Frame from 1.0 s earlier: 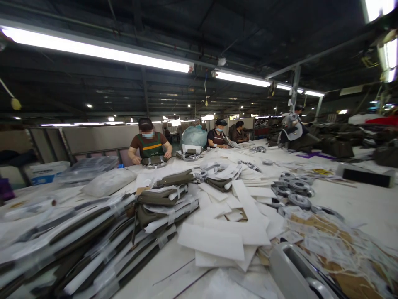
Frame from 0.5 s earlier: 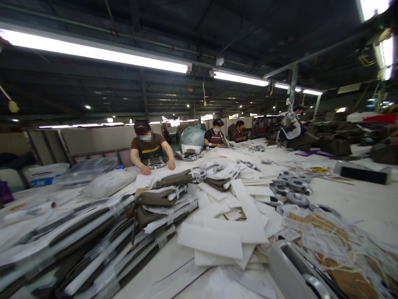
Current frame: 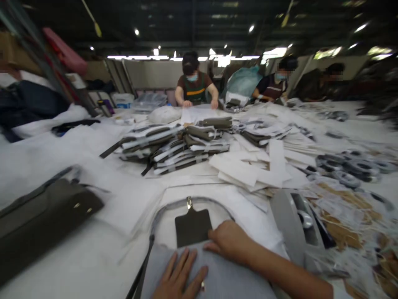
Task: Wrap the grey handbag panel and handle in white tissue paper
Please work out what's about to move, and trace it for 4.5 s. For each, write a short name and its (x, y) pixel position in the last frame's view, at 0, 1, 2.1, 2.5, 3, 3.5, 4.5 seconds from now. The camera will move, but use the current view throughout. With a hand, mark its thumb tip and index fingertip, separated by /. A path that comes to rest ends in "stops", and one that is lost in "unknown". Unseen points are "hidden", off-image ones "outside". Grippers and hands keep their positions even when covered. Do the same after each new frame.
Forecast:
grey handbag with tissue cover: (199, 266) (195, 274) (196, 274) (194, 271) (199, 278) (199, 268) (193, 276)
white rectangular foam pad: (233, 170) (233, 170) (233, 170) (233, 170) (235, 173) (200, 246) (189, 281)
left hand: outside/(207, 268) outside/(206, 285) outside outside outside outside outside
right hand: (204, 252)/(214, 243) (215, 275)/(191, 280) outside/(197, 296) outside/(201, 296) (234, 182)/(235, 175) (222, 261)/(202, 241) outside

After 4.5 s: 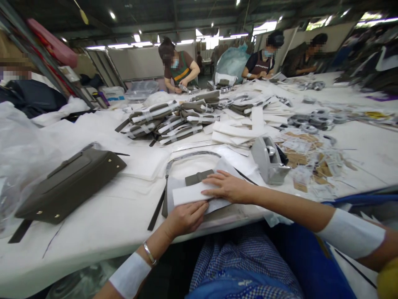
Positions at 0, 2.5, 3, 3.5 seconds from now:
grey handbag with tissue cover: (200, 193) (222, 179) (222, 179) (202, 190)
white rectangular foam pad: (198, 194) (216, 177) (216, 177) (201, 187)

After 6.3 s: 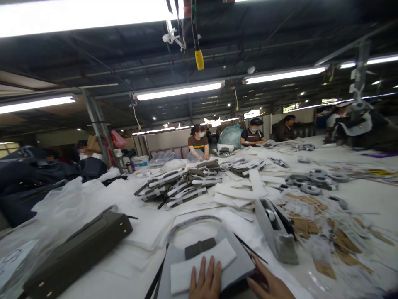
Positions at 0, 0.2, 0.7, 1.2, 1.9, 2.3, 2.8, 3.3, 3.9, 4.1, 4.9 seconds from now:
grey handbag with tissue cover: (204, 264) (199, 265) (192, 271) (186, 266) (186, 264) (188, 260) (191, 260) (196, 266) (198, 267) stops
white rectangular foam pad: (203, 266) (199, 261) (192, 263) (182, 262) (180, 262) (181, 261) (188, 256) (198, 260) stops
narrow white wrapping strip: (261, 267) (251, 272) (243, 275) (260, 251) (241, 249) (228, 272) outside (227, 268) (217, 235) (216, 234) (215, 238)
left hand: (205, 279)/(220, 262) (201, 287)/(215, 261) (210, 294)/(209, 261) (197, 278)/(198, 251) (196, 276)/(197, 249) (196, 274)/(196, 247) (196, 280)/(202, 252) (206, 283)/(213, 263) (205, 286)/(216, 267) (208, 285)/(216, 267) (204, 286)/(215, 266)
right hand: (250, 276)/(244, 252) (240, 270)/(236, 266) (230, 263)/(232, 256) (272, 264)/(261, 252) (246, 270)/(243, 268) (225, 280)/(222, 274) (215, 268)/(206, 253) (234, 281)/(225, 267) (207, 232)/(208, 230) (201, 227)/(205, 223) (209, 230)/(208, 230)

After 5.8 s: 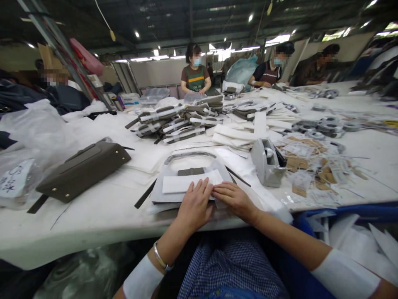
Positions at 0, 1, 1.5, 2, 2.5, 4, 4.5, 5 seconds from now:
left hand: (210, 204)/(212, 186) (212, 204)/(217, 187) (209, 204)/(216, 187) (218, 200)/(217, 188) (210, 198)/(217, 189) (212, 196)/(218, 190) stops
right hand: (222, 198)/(210, 193) (206, 175)/(210, 177) (220, 200)/(213, 184) (222, 197)/(214, 188) (222, 197)/(215, 188) unknown

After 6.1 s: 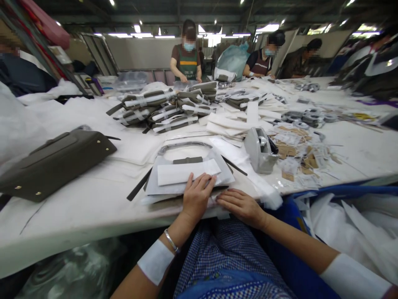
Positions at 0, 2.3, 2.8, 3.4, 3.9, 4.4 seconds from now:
piece of clear tape: hidden hidden (276, 144) (262, 145) (279, 150) (275, 172)

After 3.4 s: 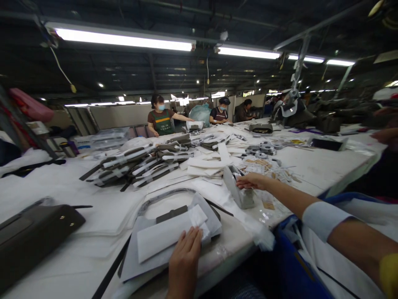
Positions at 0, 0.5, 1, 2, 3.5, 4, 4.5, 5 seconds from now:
piece of clear tape: (237, 182) (248, 185) (254, 207) (197, 229) (202, 230) (201, 229) stops
right hand: (234, 177)/(238, 182) (250, 179)/(250, 182) (253, 205)/(255, 209) (204, 235)/(206, 230) (201, 228)/(202, 223) (201, 227)/(197, 216) (188, 203)/(187, 198) (191, 220)/(181, 205)

